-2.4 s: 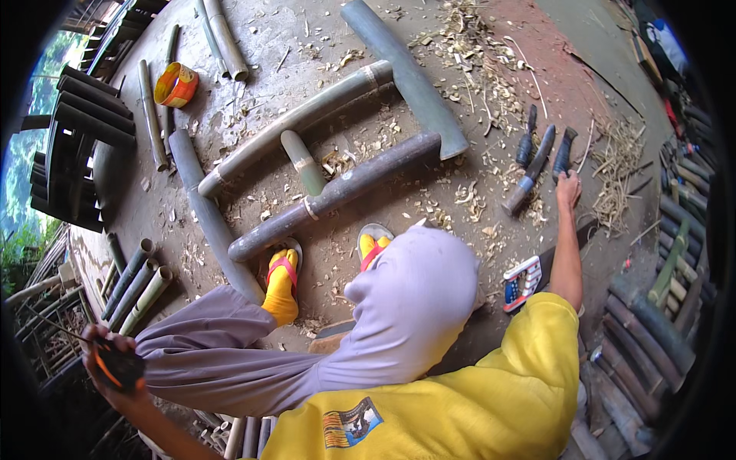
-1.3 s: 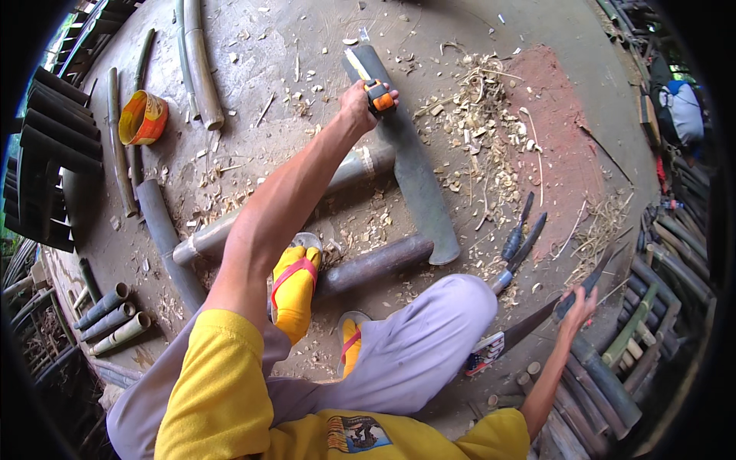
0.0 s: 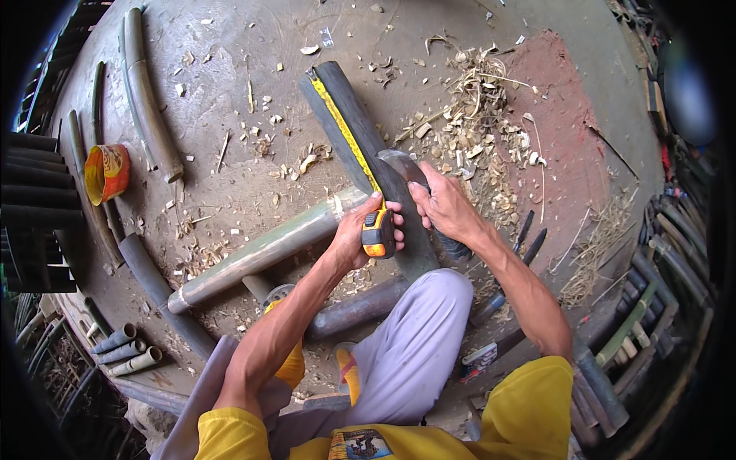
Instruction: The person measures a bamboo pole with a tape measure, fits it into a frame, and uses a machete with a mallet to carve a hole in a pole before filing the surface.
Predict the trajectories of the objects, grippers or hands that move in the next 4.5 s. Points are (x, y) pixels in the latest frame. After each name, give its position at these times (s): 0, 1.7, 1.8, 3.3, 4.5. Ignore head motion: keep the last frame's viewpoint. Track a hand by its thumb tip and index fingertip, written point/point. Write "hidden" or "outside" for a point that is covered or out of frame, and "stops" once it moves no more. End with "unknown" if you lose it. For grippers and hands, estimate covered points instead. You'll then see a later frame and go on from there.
orange and black tape measure: (376, 233) (403, 273) (400, 273) (389, 273) (180, 319)
curved knife with black wrapped handle: (425, 195) (465, 267) (456, 265) (493, 270) (397, 258)
left hand: (374, 193)/(396, 206) (402, 240)/(419, 253) (400, 240)/(418, 253) (382, 237)/(399, 243) (168, 306)/(176, 306)
right hand: (412, 185)/(417, 183) (453, 268)/(457, 263) (445, 263)/(450, 257) (498, 251)/(494, 253) (383, 234)/(392, 222)

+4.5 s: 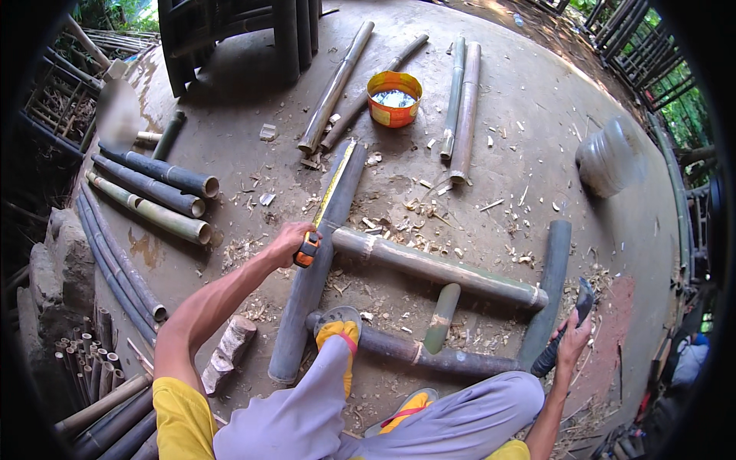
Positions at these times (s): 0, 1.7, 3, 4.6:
orange and black tape measure: (307, 248) (290, 337) (307, 266) (291, 398)
curved knife with black wrapped handle: (567, 328) (343, 260) (465, 269) (292, 354)
left hand: (315, 227)/(319, 237) (300, 309)/(302, 325) (313, 236)/(320, 251) (285, 379)/(293, 381)
right hand: (577, 309)/(575, 309) (348, 270)/(351, 259) (459, 261)/(456, 248) (297, 358)/(300, 347)

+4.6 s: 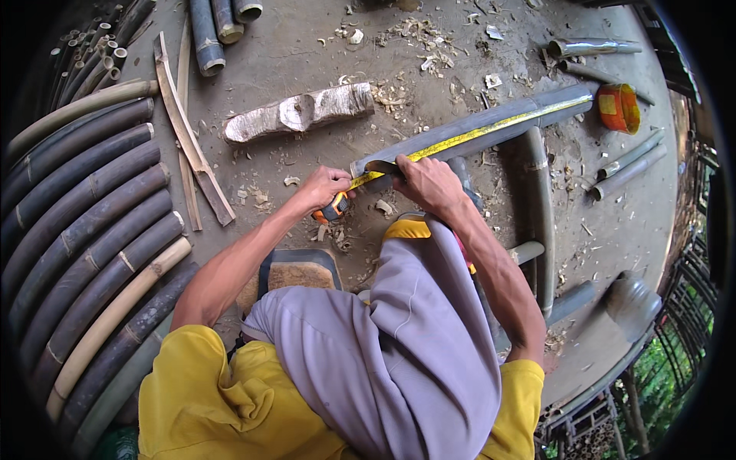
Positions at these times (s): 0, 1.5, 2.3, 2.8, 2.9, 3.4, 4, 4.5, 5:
orange and black tape measure: (333, 208) (403, 184) (521, 229) (569, 401) (557, 405) hidden hidden hidden hidden
curved knife with black wrapped handle: (397, 172) (560, 264) (527, 277) stops
left hand: (349, 185)/(350, 192) (427, 157)/(427, 172) (542, 204)/(535, 207) (555, 253)/(554, 237) (504, 191)/(502, 177) (243, 321)/(238, 290) (260, 346)/(253, 326) (282, 360)/(280, 344) (280, 351)/(277, 336)
right hand: (397, 180)/(409, 171) (549, 256)/(567, 264) (547, 239)/(545, 230) (571, 406)/(581, 391) (557, 406)/(562, 400) (431, 338)/(435, 335) (402, 385)/(406, 386) (367, 403)/(369, 392) (359, 406)/(358, 390)

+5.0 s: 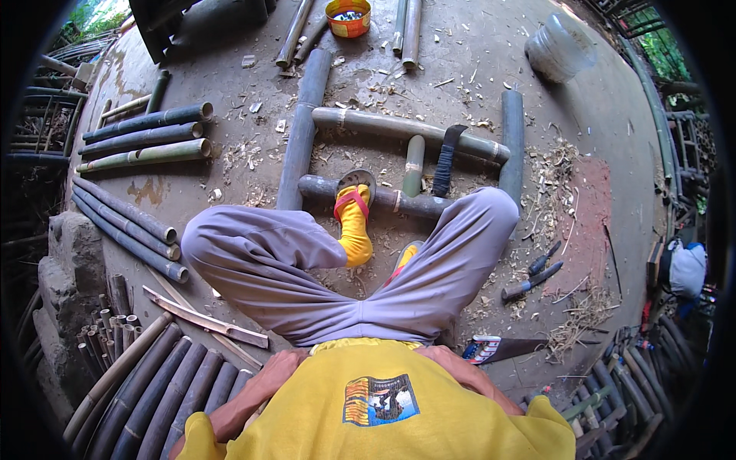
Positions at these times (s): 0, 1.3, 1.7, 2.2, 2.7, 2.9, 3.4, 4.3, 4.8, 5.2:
left hand: (312, 370)/(310, 365) (299, 392)/(305, 384) (303, 390)/(301, 383) (299, 400)/(305, 393) (282, 396)/(294, 393) (298, 376)/(307, 374) (331, 351)/(327, 342) (335, 340)/(333, 323) (340, 330)/(341, 316) (346, 327)/(345, 320)
right hand: (416, 370)/(409, 360) (431, 367)/(428, 367) (423, 387)/(422, 377) (434, 401)/(438, 394) (445, 390)/(441, 391) (437, 378)/(434, 380) (418, 343)/(418, 340) (366, 335)/(360, 327) (406, 356)/(406, 347) (391, 342)/(393, 332)

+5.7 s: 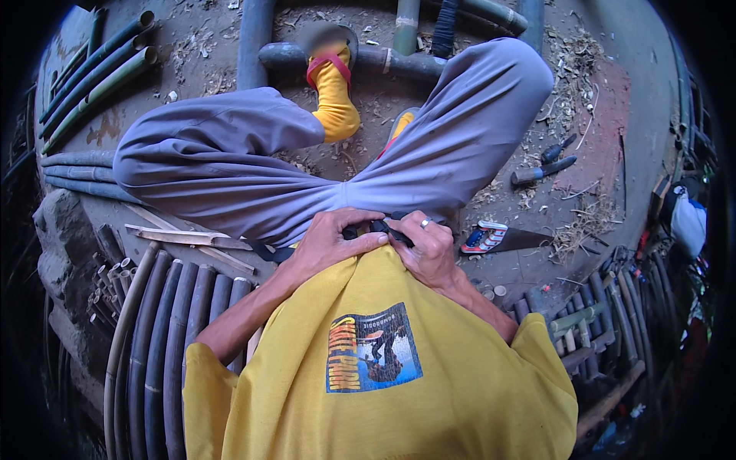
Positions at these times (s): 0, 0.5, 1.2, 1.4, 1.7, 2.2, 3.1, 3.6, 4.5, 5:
long machete with blue-banded wooden handle: (543, 171) (543, 171) (543, 171) (543, 171) (543, 171) (543, 171) (543, 171) (533, 176) (511, 52) (501, 43)
left hand: (382, 240)/(378, 217) (378, 247)/(372, 227) (377, 248)/(371, 231) (377, 247)/(369, 227) (351, 260)/(350, 225) (318, 272)/(325, 247) (25, 220)/(25, 172) (231, 61)/(229, 54) (207, 72)/(208, 62) (221, 63)/(203, 60)
right hand: (395, 239)/(395, 224) (391, 241)/(392, 230) (402, 240)/(408, 232) (410, 241)/(414, 232) (429, 240)/(424, 230) (407, 257)/(403, 244) (567, 157)/(571, 149) (520, 182)/(530, 190) (500, 81)/(516, 79) (496, 65)/(504, 66)

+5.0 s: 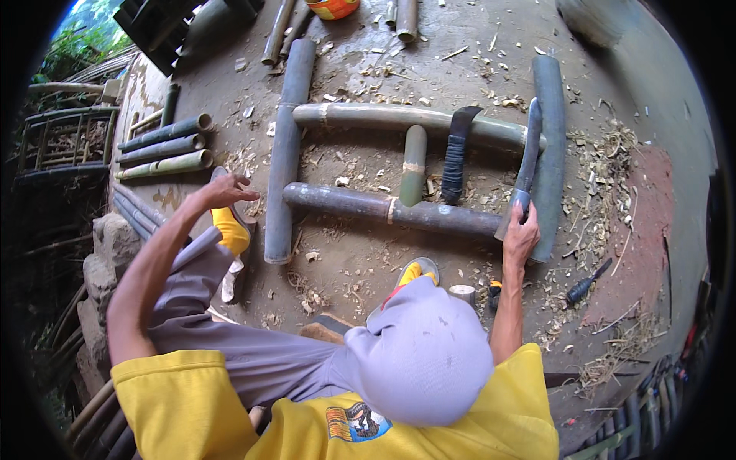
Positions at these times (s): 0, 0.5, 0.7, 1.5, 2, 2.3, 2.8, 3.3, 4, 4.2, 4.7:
curved knife with black wrapped handle: (455, 155) (455, 155) (455, 155) (521, 163) (533, 167) (530, 167) (540, 173) (536, 190) stops
long machete with blue-banded wooden handle: (524, 172) (538, 180) (557, 188) (588, 197) stops
bamboo frame: (412, 162) (412, 162) (438, 172) (482, 179) (485, 183) (484, 185) (500, 195) (491, 194) (487, 188) stops
left hand: (254, 195)/(244, 184) (286, 171)/(285, 176) (303, 175)/(297, 182) (329, 185)/(316, 188) (345, 198)/(320, 194) (347, 198)/(324, 189) (370, 202)/(346, 190) (374, 206)/(343, 193) (343, 226)/(345, 209) (356, 248)/(364, 226) (350, 71)/(348, 53)
right hand: (516, 204)/(528, 201) (542, 221)/(542, 224) (559, 226)/(558, 231) (497, 185)/(522, 176) (518, 195)/(538, 181) (515, 192)/(535, 184) (526, 196)/(544, 192) (479, 298)/(495, 295) (417, 251)/(413, 214) (412, 251)/(410, 216) (409, 258)/(405, 219)

